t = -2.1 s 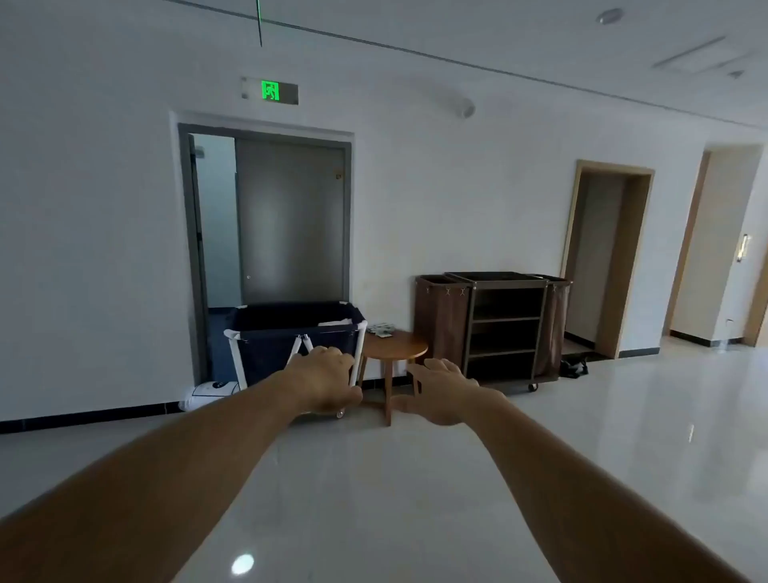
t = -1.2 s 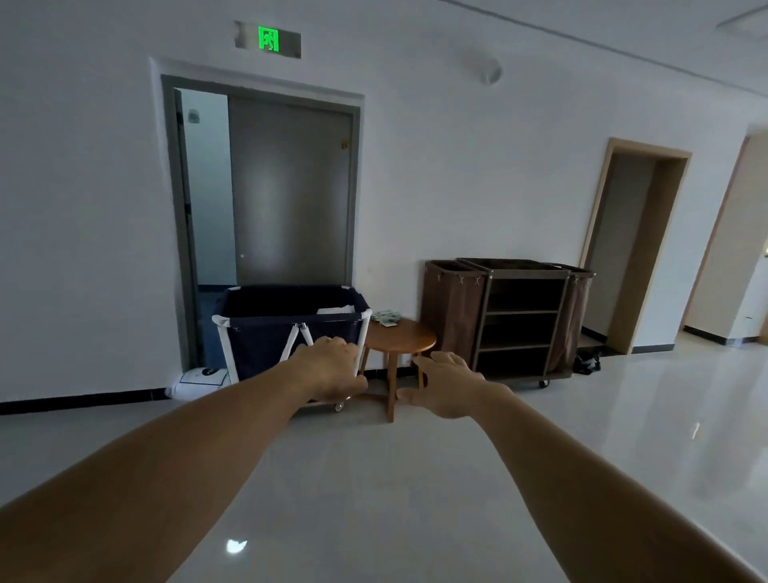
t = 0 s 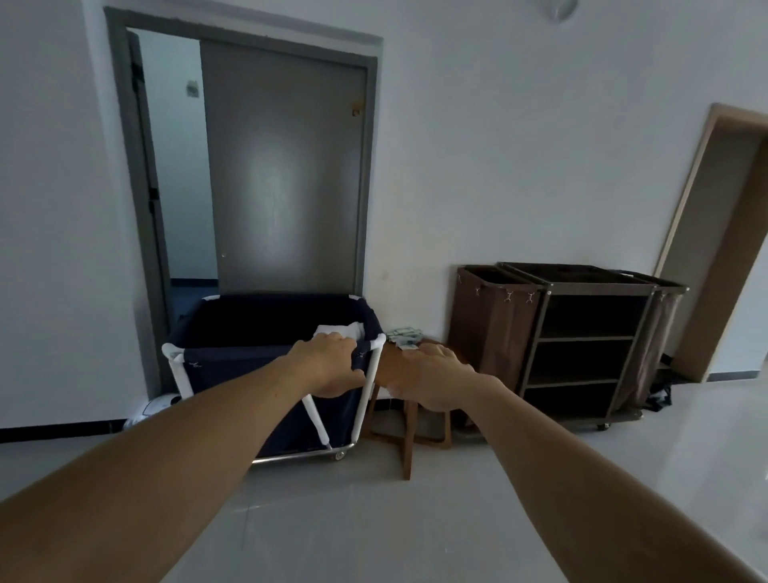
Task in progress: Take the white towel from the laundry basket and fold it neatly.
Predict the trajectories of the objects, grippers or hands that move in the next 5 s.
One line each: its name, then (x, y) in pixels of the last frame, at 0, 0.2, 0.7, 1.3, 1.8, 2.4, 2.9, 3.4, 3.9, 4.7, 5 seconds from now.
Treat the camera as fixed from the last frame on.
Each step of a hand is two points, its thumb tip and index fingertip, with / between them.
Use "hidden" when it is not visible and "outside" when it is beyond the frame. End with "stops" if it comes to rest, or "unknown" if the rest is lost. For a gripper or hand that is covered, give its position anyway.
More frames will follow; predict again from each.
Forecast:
white towel: (342, 331) (342, 331) (342, 331) (342, 331) (342, 331) (342, 331) (342, 331) (335, 327) (339, 286) (418, 267) (427, 286)
left hand: (364, 372)/(353, 350) (352, 338)/(344, 322) (367, 304)/(362, 296) (364, 281)/(358, 272) (345, 280)/(339, 275) (339, 300)/(331, 299) (337, 336)/(325, 329) (338, 339)/(327, 332) (339, 289)/(337, 286) (412, 254)/(410, 253) (420, 278)/(418, 278)
right hand: (387, 392)/(400, 351) (369, 346)/(385, 317) (381, 309)/(390, 292) (374, 285)/(379, 274) (353, 283)/(357, 274) (346, 306)/(344, 299) (346, 339)/(336, 328) (337, 332)/(339, 330) (345, 291)/(347, 281) (419, 257)/(422, 250) (425, 276)/(430, 273)

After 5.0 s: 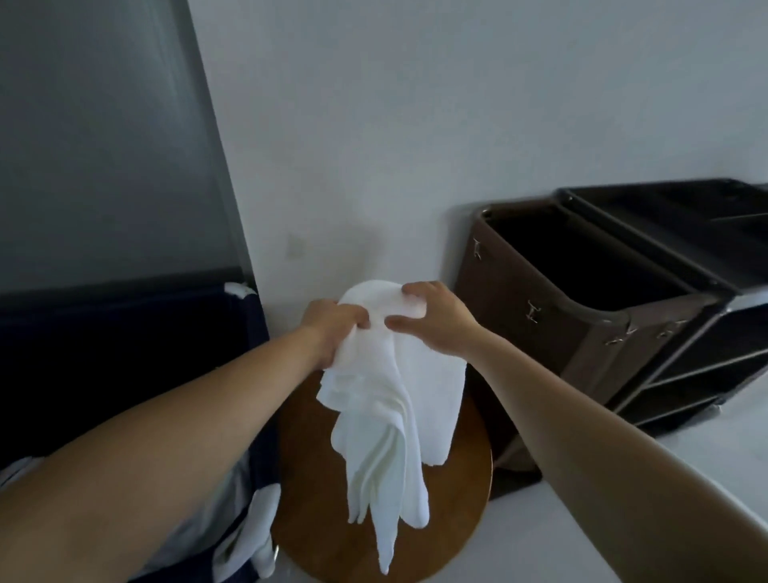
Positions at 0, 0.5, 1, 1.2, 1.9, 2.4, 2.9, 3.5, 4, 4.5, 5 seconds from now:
white towel: (390, 397) (416, 446) (439, 414) (421, 418) (435, 433) (428, 433) (429, 450) (428, 435) (430, 438) (438, 430) (451, 411)
left hand: (369, 325)/(362, 320) (389, 370)/(376, 372) (382, 352)/(387, 367) (368, 367)/(374, 395) (407, 349)/(406, 350) (373, 396)/(383, 381) (424, 369)/(431, 357) (414, 350)/(420, 350) (419, 359)/(422, 346) (429, 317)/(427, 329) (442, 283)/(448, 293)
right hand: (386, 320)/(404, 289) (409, 434)/(401, 390) (427, 364)/(417, 349) (421, 378)/(412, 358) (430, 379)/(419, 345) (455, 360)/(455, 352) (432, 358)/(424, 338) (440, 349)/(445, 317) (432, 342)/(441, 338) (441, 325)/(444, 316) (439, 287)/(446, 279)

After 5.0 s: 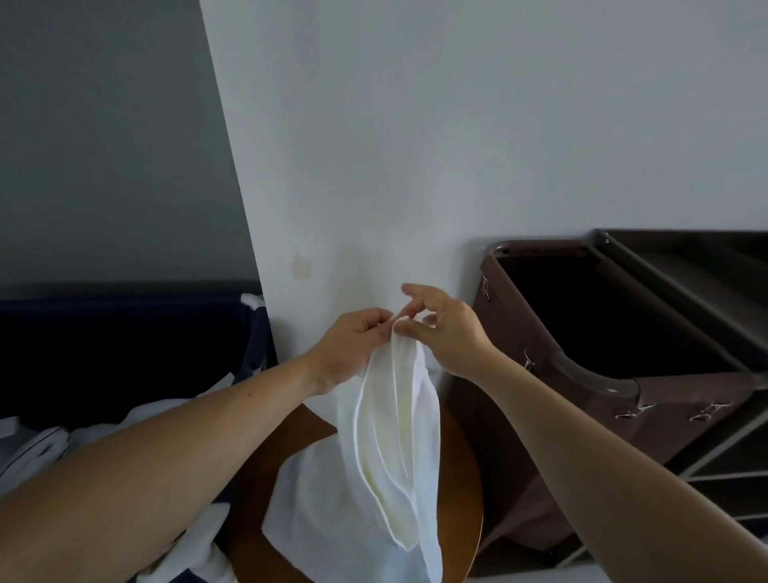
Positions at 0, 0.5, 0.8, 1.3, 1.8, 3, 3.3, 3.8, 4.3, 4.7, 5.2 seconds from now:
white towel: (378, 463) (374, 460) (377, 456) (381, 457) (383, 450) (375, 447) (376, 461) (377, 462) (396, 404) (361, 365) (359, 377)
left hand: (398, 319)/(407, 331) (388, 337)/(387, 341) (371, 336)/(374, 345) (397, 354)/(396, 339) (390, 359)/(392, 360) (380, 361)/(389, 351) (343, 369)/(351, 367) (409, 348)/(408, 339) (403, 178)/(405, 194) (365, 74)/(372, 97) (294, 127)/(304, 147)
right hand: (394, 323)/(398, 316) (396, 308)/(402, 299) (400, 305)/(407, 297) (401, 312)/(408, 300) (417, 309)/(422, 306) (405, 356)/(403, 361) (411, 347)/(409, 353) (405, 333)/(402, 316) (428, 254)/(447, 241) (411, 253)/(427, 267) (398, 272)/(402, 287)

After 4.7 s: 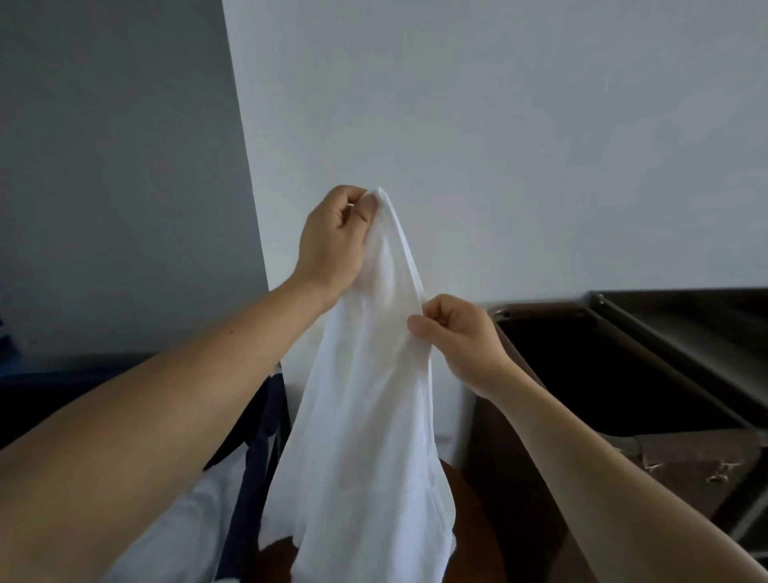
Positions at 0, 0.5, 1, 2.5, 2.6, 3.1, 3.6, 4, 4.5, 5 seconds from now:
white towel: (366, 421) (366, 434) (361, 443) (384, 456) (379, 461) (387, 389) (386, 424) (382, 434) (369, 444) (365, 458)
left hand: (366, 193)/(372, 207) (313, 226)/(320, 240) (351, 239)/(357, 253) (404, 335)/(399, 345) (400, 336)/(395, 344) (364, 217)/(370, 229) (341, 264)/(343, 284) (358, 275)/(361, 289) (337, 279)/(338, 291) (301, 294)/(299, 308)
right hand: (407, 322)/(421, 334) (399, 338)/(402, 351) (395, 391)/(402, 395) (388, 337)/(394, 338) (395, 344)/(401, 340) (451, 289)/(446, 295) (419, 340)/(417, 324) (415, 364)/(424, 343) (427, 394)/(442, 403) (458, 424)/(476, 429)

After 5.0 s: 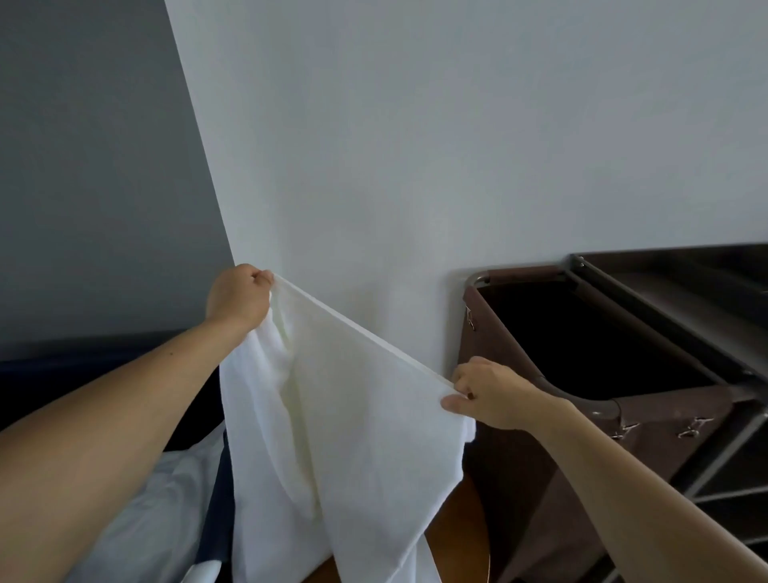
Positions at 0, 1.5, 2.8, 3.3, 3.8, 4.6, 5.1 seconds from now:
white towel: (342, 439) (370, 443) (366, 453) (358, 386) (346, 376) (320, 356) (322, 356)
left hand: (264, 268)/(263, 283) (300, 301)/(303, 326) (368, 327)/(367, 336) (310, 196)/(326, 196) (273, 205)/(284, 211) (161, 196)/(174, 209) (152, 210)/(170, 220)
right hand: (438, 398)/(456, 402) (486, 350)/(486, 344) (408, 329)/(383, 308) (390, 343)/(383, 327) (436, 405)/(430, 389) (437, 218)/(445, 223) (425, 179)/(441, 206)

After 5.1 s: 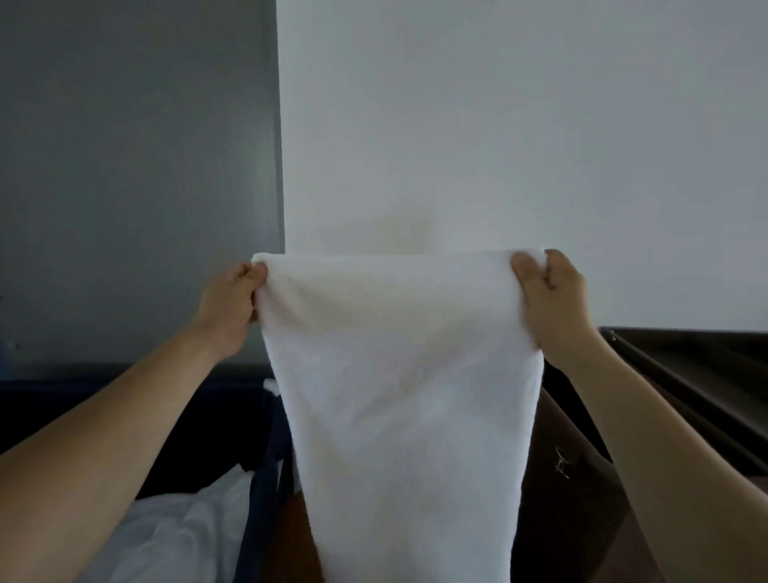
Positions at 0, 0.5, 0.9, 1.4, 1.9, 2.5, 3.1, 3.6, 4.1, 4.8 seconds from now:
white towel: (406, 409) (370, 422) (395, 432) (424, 409) (418, 524) outside outside outside outside outside
left hand: (262, 260)/(275, 270) (255, 250)/(264, 263) (266, 252)/(271, 260) (284, 243)/(285, 250) (238, 396)/(251, 396) outside (306, 575)/(300, 581) (312, 568)/(302, 570) outside outside
right hand: (512, 259)/(529, 284) (525, 273)/(544, 305) (537, 263)/(550, 294) (559, 266)/(571, 292) (577, 417)/(579, 439) outside outside outside outside outside

